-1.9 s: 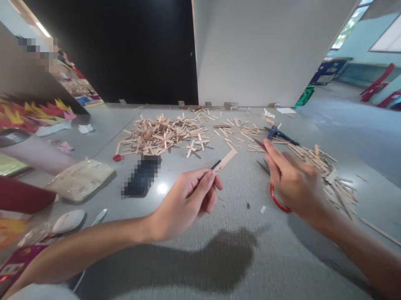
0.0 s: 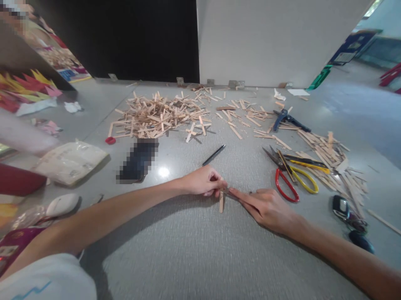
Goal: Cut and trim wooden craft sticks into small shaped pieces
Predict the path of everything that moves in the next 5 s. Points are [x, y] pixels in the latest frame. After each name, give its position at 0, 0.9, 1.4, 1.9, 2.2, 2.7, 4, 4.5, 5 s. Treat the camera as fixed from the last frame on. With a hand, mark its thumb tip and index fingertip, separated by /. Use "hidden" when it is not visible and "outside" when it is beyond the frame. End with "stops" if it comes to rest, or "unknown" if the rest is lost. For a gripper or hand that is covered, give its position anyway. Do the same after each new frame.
notched wooden craft stick: [221, 197] [221, 194] [220, 198] [221, 192] [222, 189] [235, 177] [272, 206] [277, 195] [258, 190]
dark red craft knife: [241, 197] [241, 198] [241, 201] [241, 205] [242, 201] [273, 168] [303, 157] [318, 153] [307, 159]
left hand: [240, 190]/[216, 197] [236, 188]/[216, 194] [239, 189]/[219, 195] [234, 183]/[222, 192] [231, 177]/[224, 188] [256, 189]/[244, 183] [299, 213]/[283, 233] [303, 206]/[276, 230] [253, 199]/[250, 215]
right hand: [243, 200]/[227, 189] [241, 200]/[226, 189] [241, 207]/[226, 197] [239, 204]/[223, 196] [241, 201]/[227, 191] [257, 174]/[252, 182] [263, 165]/[280, 189] [282, 168]/[287, 195] [260, 183]/[272, 191]

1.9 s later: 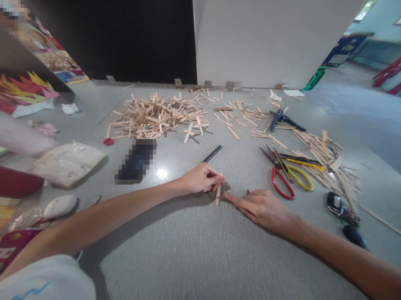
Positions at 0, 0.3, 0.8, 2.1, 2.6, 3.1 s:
notched wooden craft stick: [219, 191] [219, 188] [231, 175] [264, 200] [268, 189] [252, 186]
dark red craft knife: [238, 203] [240, 199] [267, 166] [291, 153] [304, 148] [296, 155]
left hand: [232, 181]/[219, 191] [229, 176]/[222, 187] [251, 186]/[240, 180] [289, 205]/[276, 226] [291, 198]/[269, 223] [248, 195]/[245, 210]
right hand: [236, 203]/[221, 195] [238, 200]/[224, 191] [252, 171]/[248, 180] [254, 161]/[271, 184] [272, 163]/[277, 188] [252, 179]/[265, 186]

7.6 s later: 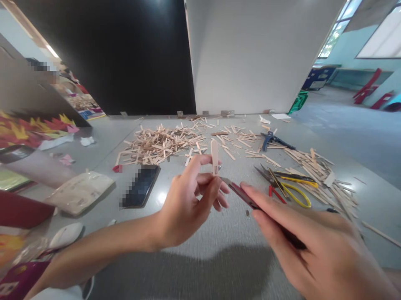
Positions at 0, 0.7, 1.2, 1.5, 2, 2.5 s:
notched wooden craft stick: [216, 169] [220, 176] [222, 177] [224, 179] [224, 179] [231, 187]
dark red craft knife: [260, 210] [255, 208] [254, 208] [261, 209] [258, 213] [270, 215]
left hand: [221, 178]/[221, 169] [225, 188]/[222, 181] [221, 189]/[227, 172] [220, 191]/[230, 174] [220, 195]/[228, 175] [223, 206]/[235, 179]
right hand: [264, 213]/[241, 188] [262, 219]/[242, 192] [263, 214]/[239, 192] [269, 212]/[239, 193] [263, 214]/[236, 196] [271, 208]/[240, 202]

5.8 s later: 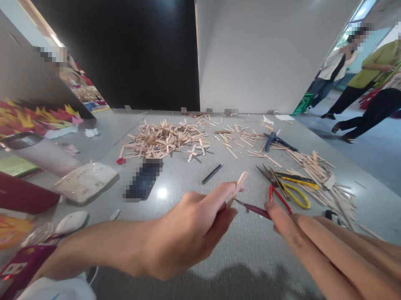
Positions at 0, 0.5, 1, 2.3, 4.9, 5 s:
notched wooden craft stick: [234, 195] [232, 189] [238, 182] [233, 181] [245, 193] [243, 192]
left hand: [227, 209]/[244, 197] [227, 206]/[243, 190] [227, 198]/[239, 192] [226, 192]/[236, 190] [235, 203]/[252, 194] [235, 203]/[252, 193]

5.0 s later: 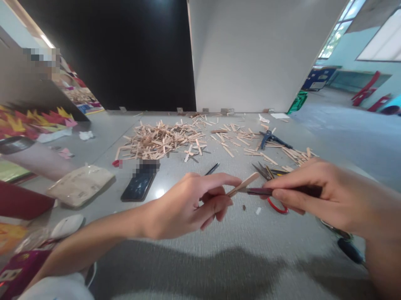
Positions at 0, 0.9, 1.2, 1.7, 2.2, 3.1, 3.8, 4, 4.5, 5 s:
notched wooden craft stick: [237, 189] [230, 172] [231, 178] [229, 171] [227, 172] [247, 185] [237, 179] [237, 180] [236, 181] [239, 184]
dark red craft knife: hidden [267, 178] [262, 182] [257, 180] [265, 177] [293, 183] [275, 195] [275, 195] [271, 196] [271, 195]
left hand: [229, 200]/[245, 191] [227, 182]/[239, 174] [225, 186]/[232, 194] [226, 173]/[234, 188] [230, 171]/[235, 185] [248, 196]/[248, 197] [229, 187]/[234, 195] [228, 186]/[235, 194] [225, 187]/[232, 197] [227, 191]/[232, 202]

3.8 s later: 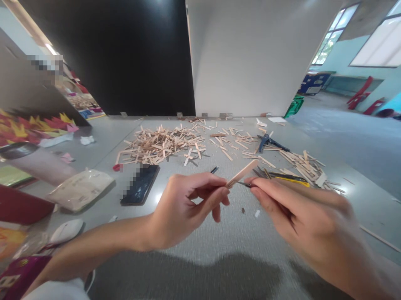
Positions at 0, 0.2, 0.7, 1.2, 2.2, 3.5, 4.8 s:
notched wooden craft stick: [234, 181] [234, 182] [233, 183] [237, 186] [225, 202] [221, 191] [221, 193]
dark red craft knife: [269, 196] [269, 196] [267, 197] [267, 196] [243, 203] [239, 197] [240, 197]
left hand: [226, 189]/[232, 197] [225, 189]/[232, 196] [222, 190]/[230, 199] [225, 193]/[230, 204] [230, 209]/[228, 207] [229, 198]/[224, 204] [227, 197]/[226, 204]
right hand: [259, 191]/[251, 200] [258, 188]/[252, 199] [258, 193]/[251, 200] [258, 190]/[255, 207] [233, 201]/[234, 214] [228, 195]/[231, 209] [230, 194]/[230, 205]

